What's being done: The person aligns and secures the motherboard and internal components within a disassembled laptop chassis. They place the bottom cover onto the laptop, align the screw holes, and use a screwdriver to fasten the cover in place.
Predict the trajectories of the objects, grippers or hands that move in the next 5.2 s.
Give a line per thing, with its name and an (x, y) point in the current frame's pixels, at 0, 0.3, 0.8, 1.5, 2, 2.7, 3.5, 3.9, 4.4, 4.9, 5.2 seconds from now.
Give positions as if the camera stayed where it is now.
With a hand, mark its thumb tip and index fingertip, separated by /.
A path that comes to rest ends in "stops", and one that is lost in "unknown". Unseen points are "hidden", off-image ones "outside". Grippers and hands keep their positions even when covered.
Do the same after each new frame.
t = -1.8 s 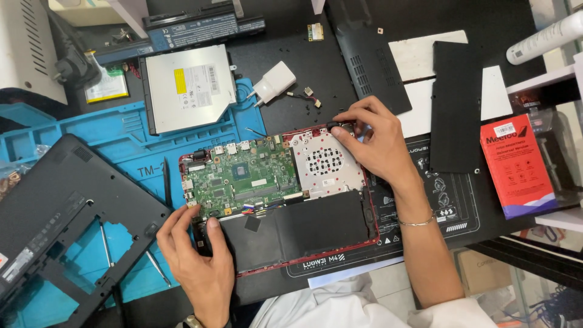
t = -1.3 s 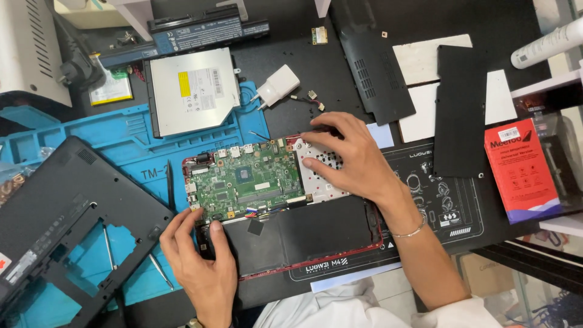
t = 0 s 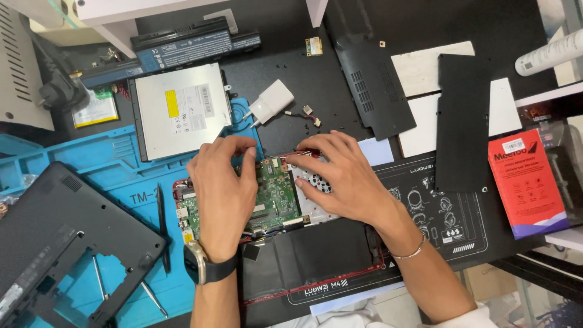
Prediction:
thin black antenna wire: (259, 157) (259, 157) hidden hidden hidden (274, 154) (279, 161) (278, 166) (283, 173) (290, 174) (292, 177)
left hand: (253, 150)/(252, 146) (253, 150)/(253, 143) (239, 160)/(250, 159) (241, 162)/(245, 163) (245, 162)/(247, 159) (263, 143)/(266, 140) (284, 167)/(280, 157) (282, 172)/(281, 164) (281, 177)/(281, 169) (281, 201)/(294, 187) (284, 211)/(296, 198)

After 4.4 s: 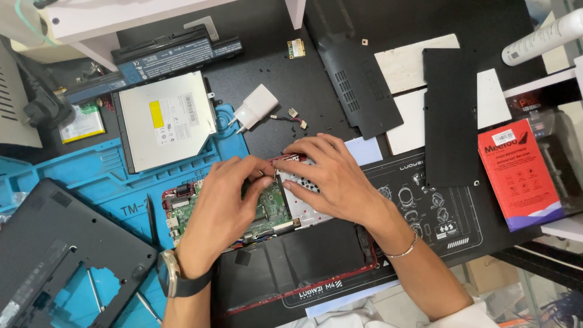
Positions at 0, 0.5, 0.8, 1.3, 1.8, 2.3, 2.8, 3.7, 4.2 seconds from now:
thin black antenna wire: (271, 177) (279, 178) (281, 181) (279, 182) (278, 185) (276, 184) (258, 170) (254, 163) (258, 167)
left hand: (269, 181)/(268, 174) (269, 206)/(282, 192) (273, 216)/(284, 202) (266, 222)/(284, 202) (271, 216)/(268, 200) (271, 206)/(271, 192) (243, 183)/(246, 169) (228, 182)/(241, 163) (242, 197)/(249, 173)

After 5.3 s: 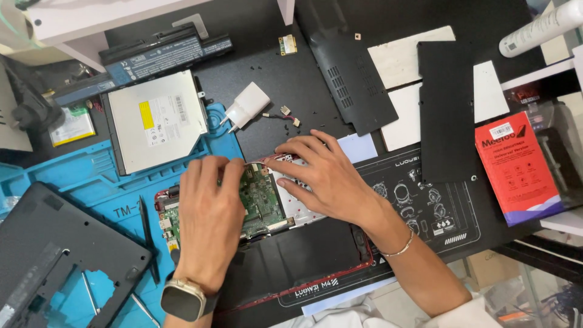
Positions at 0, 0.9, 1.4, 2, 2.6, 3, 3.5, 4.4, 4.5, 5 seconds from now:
thin black antenna wire: (251, 164) (252, 173) (254, 174) (251, 166) (251, 174) (252, 179) (252, 182) (237, 191) stops
left hand: (226, 194)/(238, 162) (227, 208)/(244, 180) (227, 211)/(247, 181) (219, 190)/(238, 165) (221, 209)/(237, 180) (226, 217)/(243, 185) (242, 209)/(243, 192) (225, 231)/(221, 206) (227, 229)/(221, 201) (230, 235)/(226, 204)
right hand: (280, 182)/(266, 162) (280, 184)/(264, 162) (284, 188)/(261, 172) (287, 189)/(259, 174) (286, 190)/(259, 175) (287, 191)/(258, 176) (287, 192)/(257, 177) (284, 193)/(252, 179) stops

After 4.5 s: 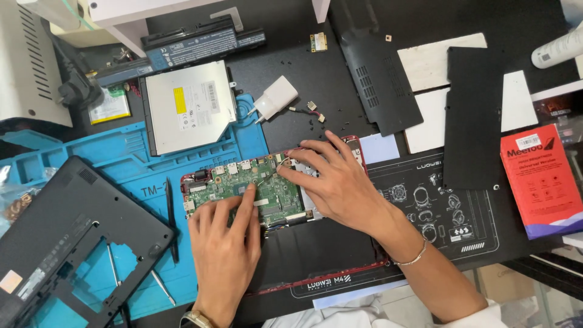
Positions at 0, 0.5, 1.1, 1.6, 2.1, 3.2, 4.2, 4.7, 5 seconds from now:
black laptop bottom cover: (67, 255) (67, 255) (67, 255) (68, 253) (150, 245) (244, 231) (138, 235) (153, 245) (202, 245)
thin black antenna wire: (266, 179) (268, 179) (272, 174) (272, 172) (270, 174) hidden (274, 171) (275, 169) hidden
left hand: (253, 214)/(251, 186) (255, 220)/(256, 189) (224, 234)/(218, 210) (147, 282)/(128, 274) (222, 298)/(203, 281) (305, 304)/(295, 283) (216, 306)/(198, 287) (233, 307)/(217, 291) (279, 310)/(268, 291)
right hand: (311, 185)/(281, 169) (310, 184)/(280, 171) (312, 185)/(273, 173) (311, 185)/(274, 172) (308, 187)/(272, 174) (309, 197)/(299, 161) (307, 188)/(276, 171) (306, 187)/(275, 170) (325, 180)/(287, 161)

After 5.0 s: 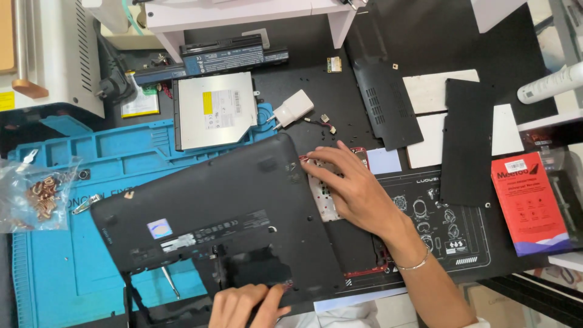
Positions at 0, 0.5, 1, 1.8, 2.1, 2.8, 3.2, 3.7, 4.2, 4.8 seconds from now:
black laptop bottom cover: (219, 239) (285, 219) (296, 217) stops
left hand: (287, 306)/(277, 286) (334, 292)/(329, 270) (344, 281)/(338, 263) stops
right hand: (335, 182)/(303, 162) (374, 132)/(360, 127) (363, 141)/(359, 136) stops

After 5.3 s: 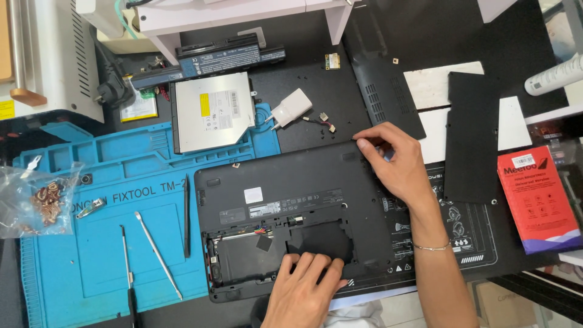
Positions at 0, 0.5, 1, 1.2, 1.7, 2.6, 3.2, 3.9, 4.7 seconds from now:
black laptop bottom cover: (291, 220) (292, 221) (292, 220) (291, 218) (290, 222) (343, 165) (277, 229) (289, 226) (292, 224)
left hand: (345, 281)/(339, 263) (345, 282)/(339, 263) (346, 282)/(339, 261) (347, 281)/(340, 261) (344, 285)/(339, 264) (234, 270)/(217, 247) (169, 249)/(171, 234) (210, 217)/(194, 200) (218, 214)/(199, 198)
right hand: (361, 143)/(358, 138) (361, 143)/(357, 138) (361, 142)/(358, 137) (361, 141)/(359, 135) (369, 141)/(365, 135) (400, 227)/(393, 195) (402, 247)/(396, 208) (379, 243)/(392, 212) (378, 240)/(391, 210)

